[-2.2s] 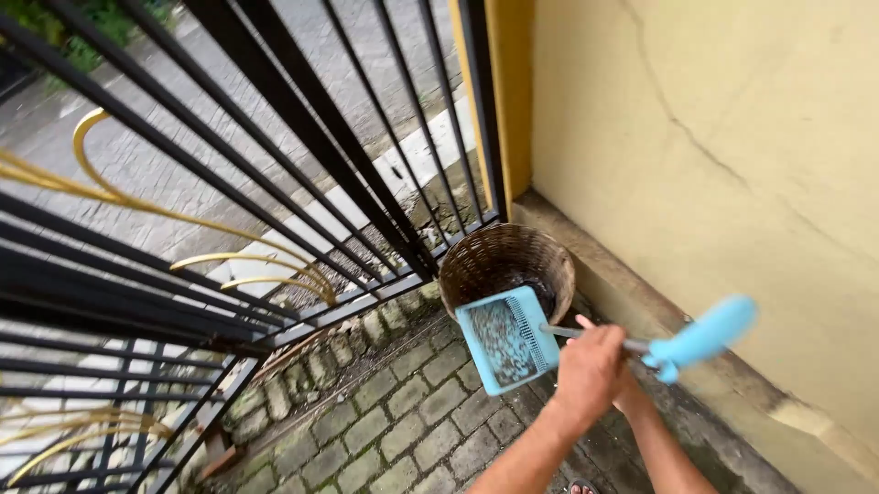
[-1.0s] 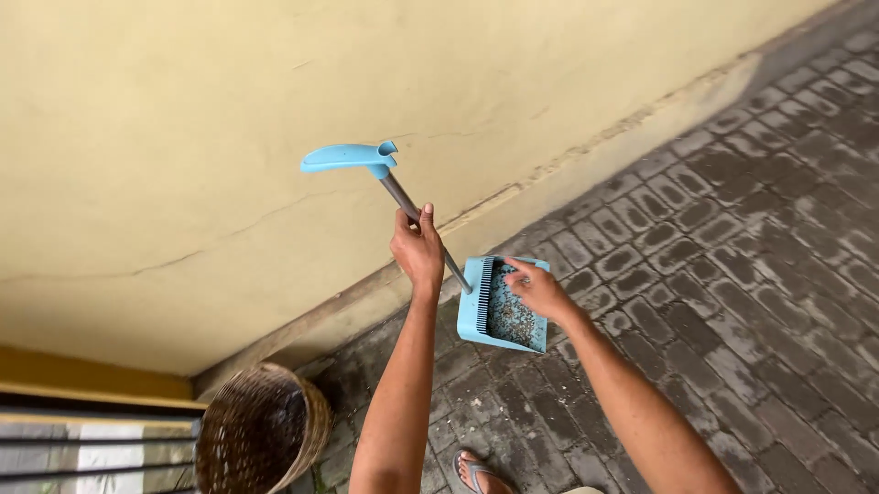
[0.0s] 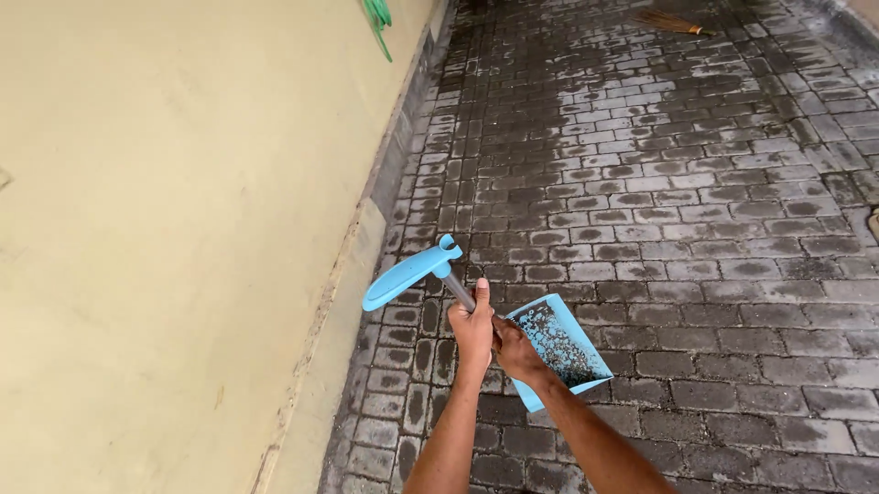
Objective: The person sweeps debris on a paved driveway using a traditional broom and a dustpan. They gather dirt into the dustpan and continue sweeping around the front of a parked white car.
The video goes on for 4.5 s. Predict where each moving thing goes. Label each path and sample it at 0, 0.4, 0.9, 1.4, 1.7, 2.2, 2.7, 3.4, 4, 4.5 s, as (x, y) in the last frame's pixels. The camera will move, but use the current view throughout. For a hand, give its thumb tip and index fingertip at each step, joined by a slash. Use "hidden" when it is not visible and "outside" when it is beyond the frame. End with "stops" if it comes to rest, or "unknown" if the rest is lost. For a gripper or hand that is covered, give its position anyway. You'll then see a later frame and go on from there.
blue long-handled dustpan: (555, 351) (584, 249) (635, 143) (640, 67) (641, 27) outside outside outside outside outside
left hand: (482, 286)/(490, 313) (507, 192)/(518, 213) (563, 90)/(571, 105) (586, 21)/(592, 34) outside outside outside outside outside outside
right hand: (491, 332)/(488, 315) (538, 249)/(541, 224) (594, 152)/(593, 142) (592, 73)/(589, 76) (597, 37)/(596, 39) outside outside outside outside outside

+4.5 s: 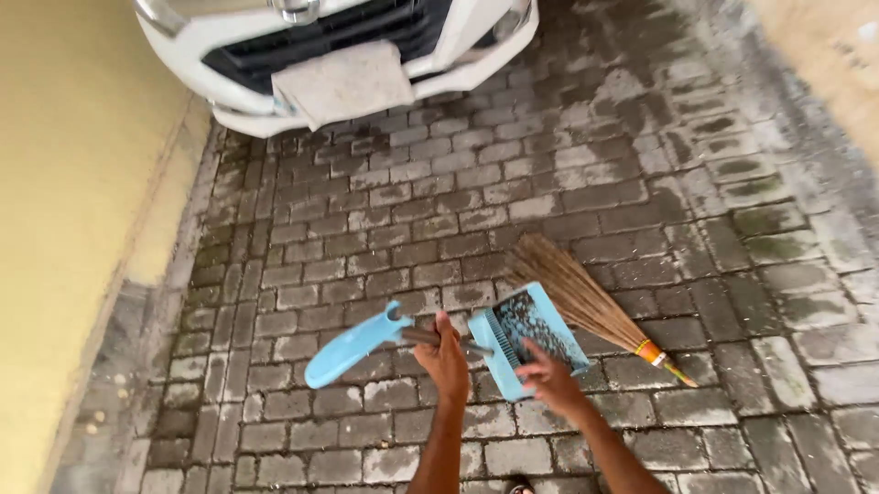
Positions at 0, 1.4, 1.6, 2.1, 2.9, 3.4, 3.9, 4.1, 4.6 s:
blue long-handled dustpan: (522, 340) (497, 314) (490, 320) (494, 319) (495, 328) stops
stick broom with orange band: (595, 307) (612, 302) (608, 319) (626, 272) (589, 321) (578, 332) (595, 345) (575, 338) (588, 353)
left hand: (442, 317)/(453, 339) (415, 287)/(416, 288) (419, 284)/(420, 286) (413, 282)/(415, 280) (443, 283)/(443, 282) stops
right hand: (526, 382)/(526, 336) (665, 352)/(659, 306) (676, 354)/(657, 316) (677, 357)/(657, 322) (649, 341)/(628, 309) (630, 356)/(616, 326) (656, 373)/(640, 337) (630, 365)/(616, 333) (645, 384)/(630, 346)

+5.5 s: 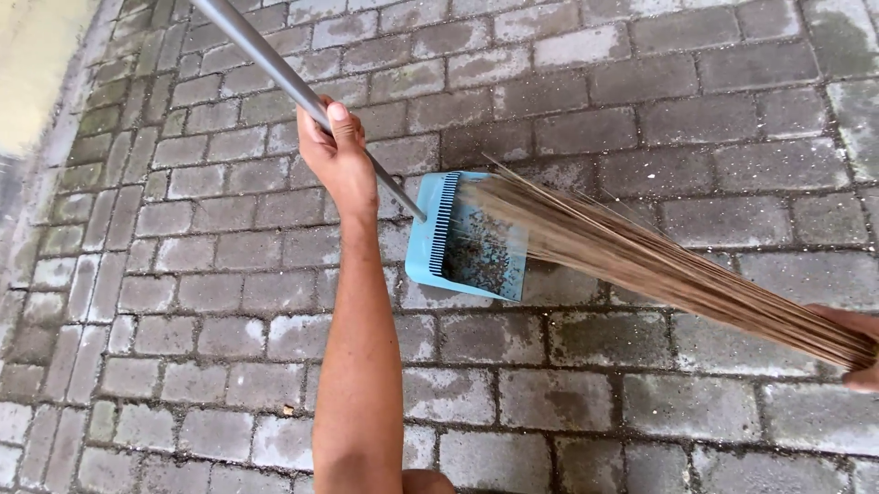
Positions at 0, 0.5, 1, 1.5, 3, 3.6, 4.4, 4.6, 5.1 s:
blue long-handled dustpan: (467, 236) (454, 228) (454, 231) (449, 234) (433, 237) (436, 235) (431, 237) (437, 236) (395, 224)
stick broom with orange band: hidden hidden (823, 266) (735, 273) (601, 305) (616, 302) (597, 320) (663, 264) (773, 147)
left hand: (333, 103)/(341, 109) (315, 109)/(320, 109) (346, 143)/(348, 139) (338, 141)/(339, 146) (330, 146)/(328, 152) (330, 144)/(330, 152) (334, 147)/(331, 152) (335, 152)/(333, 152) (292, 162)/(290, 164)

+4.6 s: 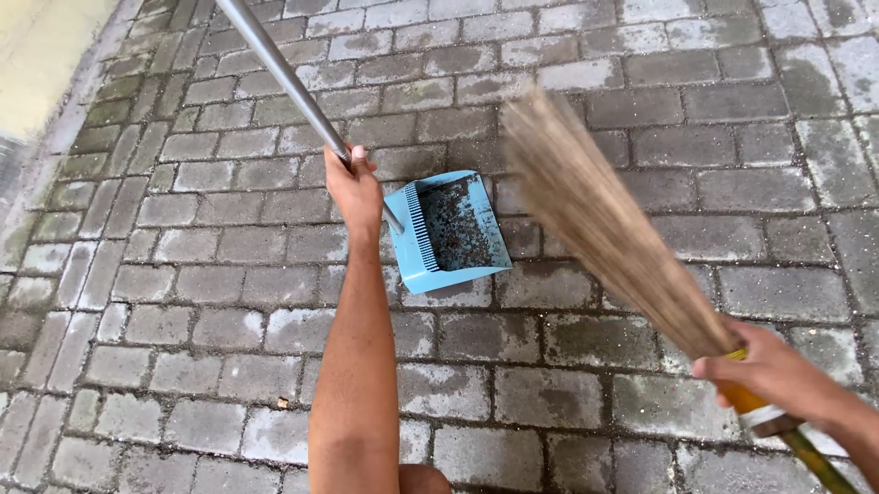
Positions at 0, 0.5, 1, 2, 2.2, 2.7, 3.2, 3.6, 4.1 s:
blue long-handled dustpan: (445, 232) (406, 219) (411, 218) (390, 227) (381, 247) (378, 252) (371, 251) (382, 249) (378, 235)
stick broom with orange band: (652, 268) (750, 167) (589, 226) (645, 225) (629, 282) (529, 317) (502, 336) (593, 243) (726, 186)
left hand: (356, 147)/(353, 147) (314, 154)/(312, 155) (313, 154)/(312, 161) (297, 157)/(291, 157) (286, 173)/(281, 173) (271, 199)/(266, 201) (271, 198)/(266, 199) (265, 192)/(259, 194) (276, 183)/(272, 188)
right hand: (695, 368)/(704, 323) (736, 248)/(754, 227) (647, 302)/(643, 259) (656, 327)/(669, 279) (638, 376)/(652, 330) (592, 417)/(585, 372) (570, 439)/(560, 376) (664, 370)/(662, 276) (727, 259)/(783, 221)

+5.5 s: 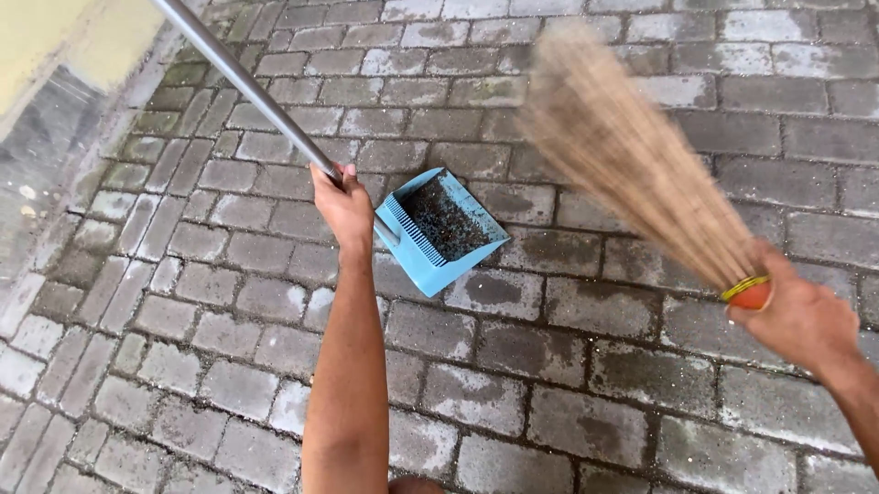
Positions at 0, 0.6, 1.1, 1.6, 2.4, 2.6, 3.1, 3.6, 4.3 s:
stick broom with orange band: (673, 206) (628, 239) (751, 250) (793, 247) outside outside outside outside outside
left hand: (348, 167)/(342, 169) (349, 169)/(343, 167) (359, 189)/(352, 187) (352, 173)/(343, 175) (375, 146)/(312, 140) (493, 140)/(481, 101) (592, 197)/(585, 180) (748, 142)/(737, 131) outside/(858, 148)
right hand: (725, 309)/(760, 242) (704, 336)/(708, 262) (765, 352)/(794, 331) (792, 342)/(818, 330) outside outside outside outside outside

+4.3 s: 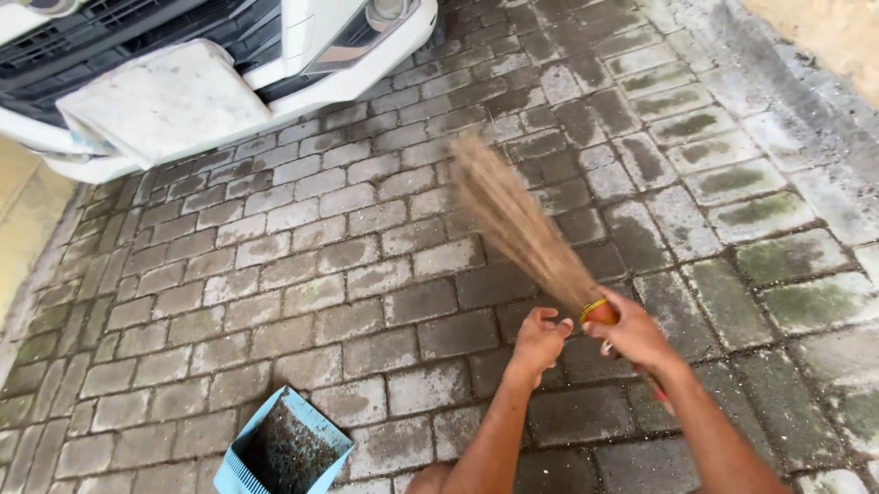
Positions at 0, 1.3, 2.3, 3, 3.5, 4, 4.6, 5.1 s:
stick broom with orange band: (549, 261) (537, 270) (541, 265) (468, 304) (602, 190) (713, 173) (611, 180) (683, 155)
left hand: (569, 320)/(556, 313) (586, 282)/(580, 306) (503, 279)/(517, 294) (526, 261)/(491, 248) (517, 258)/(490, 242) (537, 262)/(525, 247) (503, 254)/(493, 240) (502, 263)/(490, 252)
right hand: (587, 332)/(597, 290) (567, 357)/(568, 312) (603, 365)/(602, 293) (549, 373)/(545, 361) (617, 269)/(642, 234) (719, 250)/(762, 217) (657, 237)/(659, 210) (682, 220)/(692, 201)

